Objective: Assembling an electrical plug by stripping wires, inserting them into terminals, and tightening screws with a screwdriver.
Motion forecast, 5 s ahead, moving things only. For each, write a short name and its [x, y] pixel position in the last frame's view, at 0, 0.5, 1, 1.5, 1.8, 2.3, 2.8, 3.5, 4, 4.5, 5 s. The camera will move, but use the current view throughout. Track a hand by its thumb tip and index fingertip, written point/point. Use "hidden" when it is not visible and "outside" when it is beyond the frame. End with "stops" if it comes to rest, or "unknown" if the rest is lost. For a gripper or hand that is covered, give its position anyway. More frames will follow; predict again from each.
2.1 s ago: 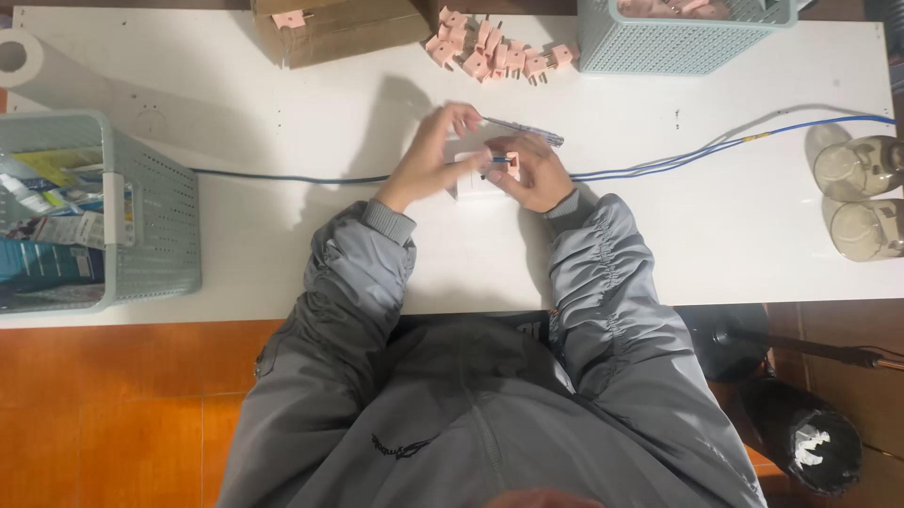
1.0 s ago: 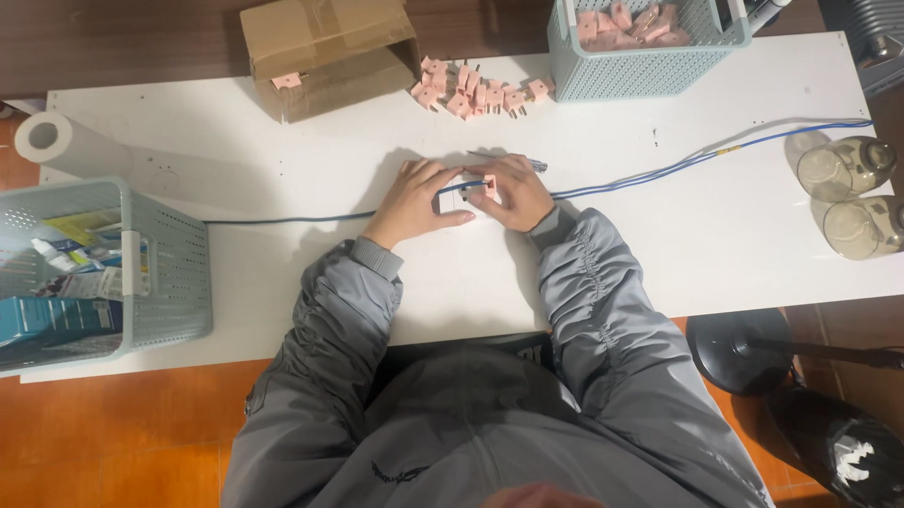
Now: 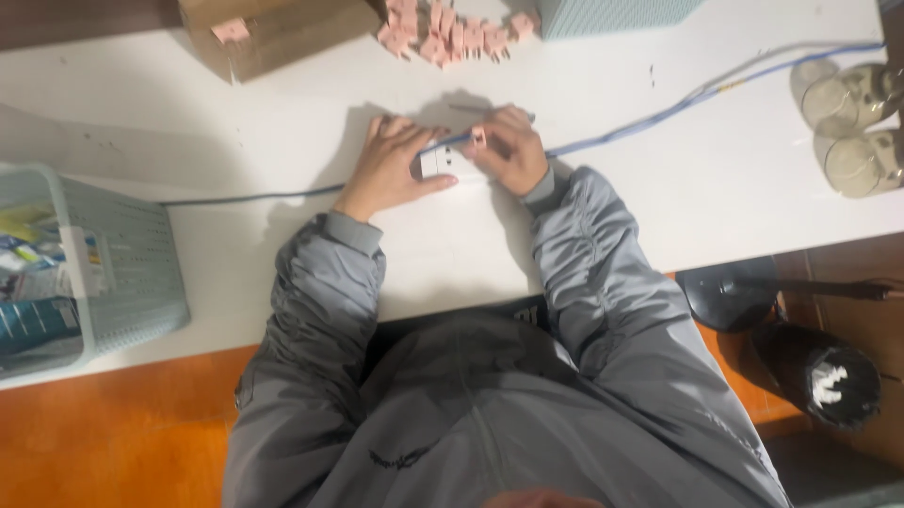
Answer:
white socket box with blue wires: [452, 161] [464, 161] [496, 109] [531, 73] [539, 74] stops
pink plug on blue cable: [479, 138] [483, 137] [407, 91] [419, 99] [418, 98] [426, 101] [470, 138] [448, 160] [452, 156] stops
clear-handled tester screwdriver: [493, 111] [493, 111] [493, 111] [493, 111] [493, 111] [506, 95] [497, 98] [457, 168] [474, 141] [507, 114] [479, 129]
left hand: [455, 184]/[447, 133] [440, 145]/[437, 147] [356, 109]/[364, 116] [368, 112]/[375, 121] [368, 112]/[377, 120] [378, 114]/[383, 123] [422, 139]/[427, 145] [436, 165]/[438, 155] [451, 170]/[448, 145] [453, 161]/[453, 143] [453, 161]/[449, 150]
right hand: [464, 149]/[472, 134] [464, 175]/[481, 101] [489, 145]/[502, 83] [525, 98]/[541, 53] [513, 109]/[511, 83] [510, 103]/[508, 91] [475, 124]/[468, 136] [449, 168]/[453, 151] [477, 141]/[460, 124] [510, 114]/[513, 111] [489, 135]/[483, 110]

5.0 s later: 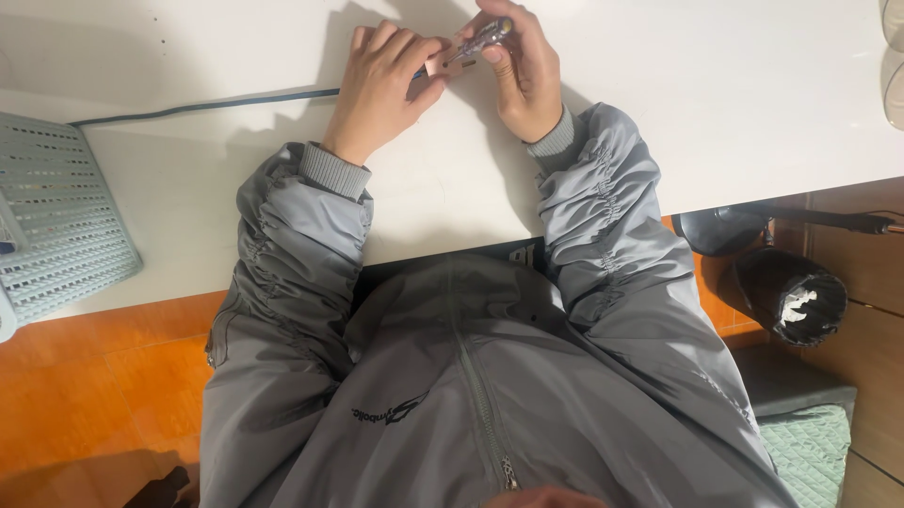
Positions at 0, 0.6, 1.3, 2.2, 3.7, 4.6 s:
clear-handled tester screwdriver: [480, 41] [467, 45] [452, 51] hidden [458, 60] [460, 65]
left hand: [442, 75]/[436, 59] [445, 85]/[429, 69] [448, 96]/[424, 80] [448, 93]/[430, 78] [445, 94]/[430, 79] [451, 98]/[436, 88]
right hand: [492, 44]/[484, 4] [431, 55]/[426, 35] [452, 54]/[440, 24] [436, 79]/[429, 49] [453, 68]/[442, 28] [460, 72]/[456, 25]

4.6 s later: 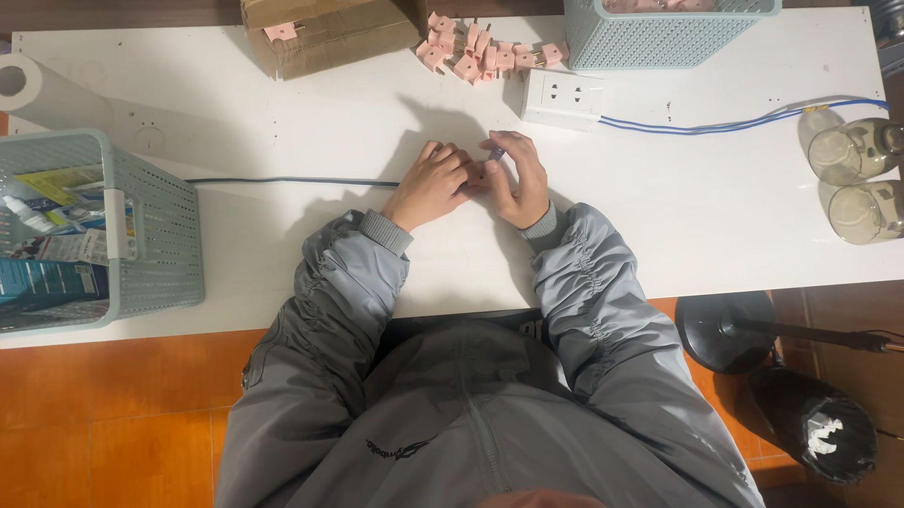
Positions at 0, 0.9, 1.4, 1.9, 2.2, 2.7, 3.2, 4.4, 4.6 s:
pink plug on blue cable: [477, 175] [475, 175] [482, 176] [479, 167] [476, 161] stops
clear-handled tester screwdriver: [493, 157] [491, 164] [557, 153] [532, 133] [520, 123] [516, 141] stops
left hand: [480, 188]/[469, 181] [475, 188]/[465, 183] [483, 188]/[471, 178] [479, 177]/[480, 163] [472, 166]/[472, 155] [470, 163]/[469, 156] [461, 153]/[470, 137] stops
right hand: [492, 162]/[492, 131] [482, 168]/[487, 140] [559, 157]/[563, 129] [627, 34]/[621, 31] [527, 114]/[512, 104] [507, 131]/[500, 126] [505, 141]/[495, 132] stops

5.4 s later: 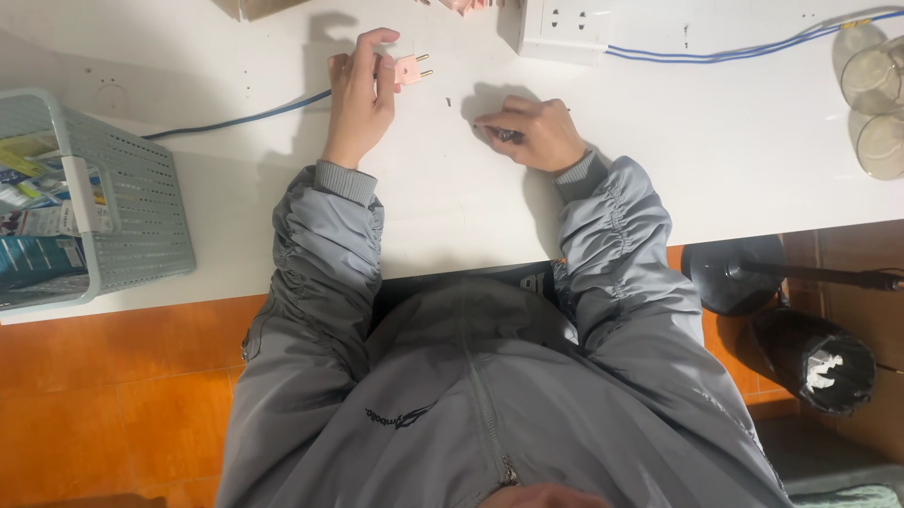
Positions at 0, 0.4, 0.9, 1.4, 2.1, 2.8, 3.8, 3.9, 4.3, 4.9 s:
pink plug on blue cable: [408, 69] [404, 65] [402, 64] [417, 79] [465, 128] stops
clear-handled tester screwdriver: [514, 134] [515, 137] [501, 137] [494, 108] [500, 131] [539, 105] [538, 104] [538, 102] [539, 62] [515, 77]
left hand: [382, 62]/[397, 42] [376, 60]/[391, 38] [375, 56]/[383, 56] [397, 69]/[411, 53] [462, 140]/[470, 112] [468, 143]/[472, 106] [473, 143]/[468, 125] stops
right hand: [483, 130]/[478, 125] [481, 133]/[478, 128] [463, 136]/[454, 124] [467, 99]/[461, 82] [469, 145]/[478, 123] [502, 106]/[508, 84] [510, 107]/[509, 78] [509, 107]/[509, 76] [528, 71]/[528, 38] [522, 74]/[524, 39]

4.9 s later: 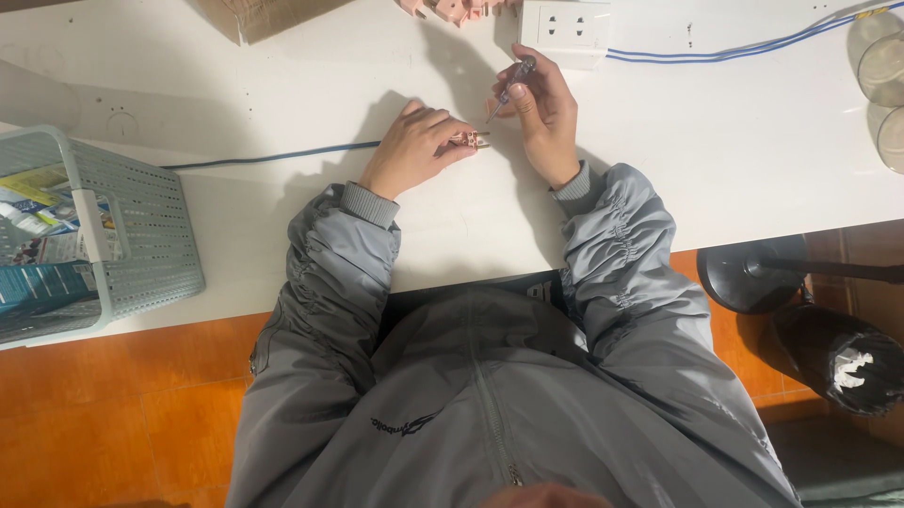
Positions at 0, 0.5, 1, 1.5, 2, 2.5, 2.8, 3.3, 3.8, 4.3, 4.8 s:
clear-handled tester screwdriver: [510, 89] [499, 97] [502, 95] [496, 99] [495, 101] [491, 105] [490, 106] [488, 106] [492, 105] [491, 108] [480, 113]
right hand: [517, 85]/[518, 50] [505, 93]/[505, 63] [506, 91]/[507, 59] [501, 97]/[501, 65] [499, 99]/[500, 69] [492, 103]/[495, 72] [491, 104]/[495, 74] [489, 108]/[490, 81] [495, 103]/[496, 75] [503, 108]/[497, 69] [482, 111]/[470, 86]

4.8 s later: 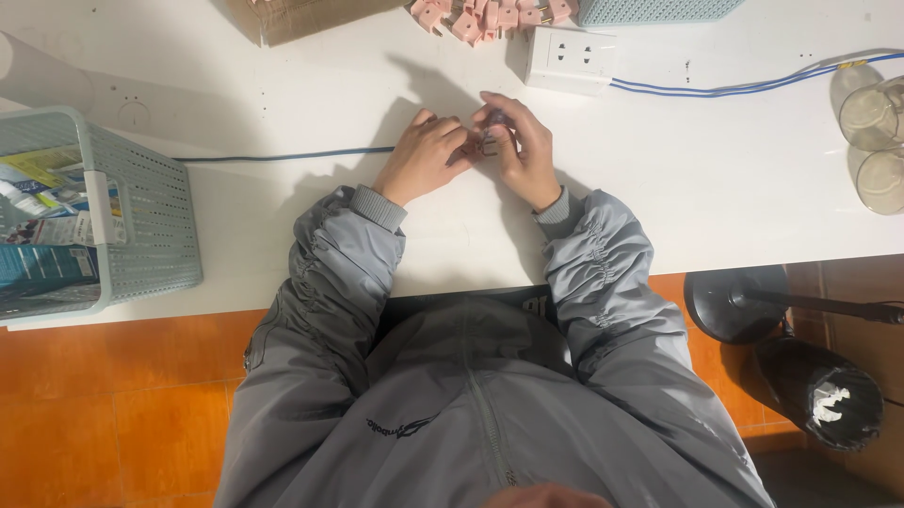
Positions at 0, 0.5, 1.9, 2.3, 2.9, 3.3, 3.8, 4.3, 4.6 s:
clear-handled tester screwdriver: [492, 126] [492, 127] [555, 93] [540, 117] [516, 139] stops
small pink cable clamp: hidden hidden [414, 101] [425, 122] hidden hidden hidden hidden hidden
left hand: [474, 152]/[465, 146] [475, 152]/[466, 144] [419, 111]/[417, 100] [428, 131]/[429, 118] [466, 166]/[466, 152] [467, 168]/[464, 159] stops
right hand: [495, 124]/[484, 100] [487, 126]/[486, 103] [534, 97]/[538, 77] [505, 122]/[513, 110] [471, 168]/[482, 146] [473, 161]/[481, 143] [477, 153]/[489, 145] stops

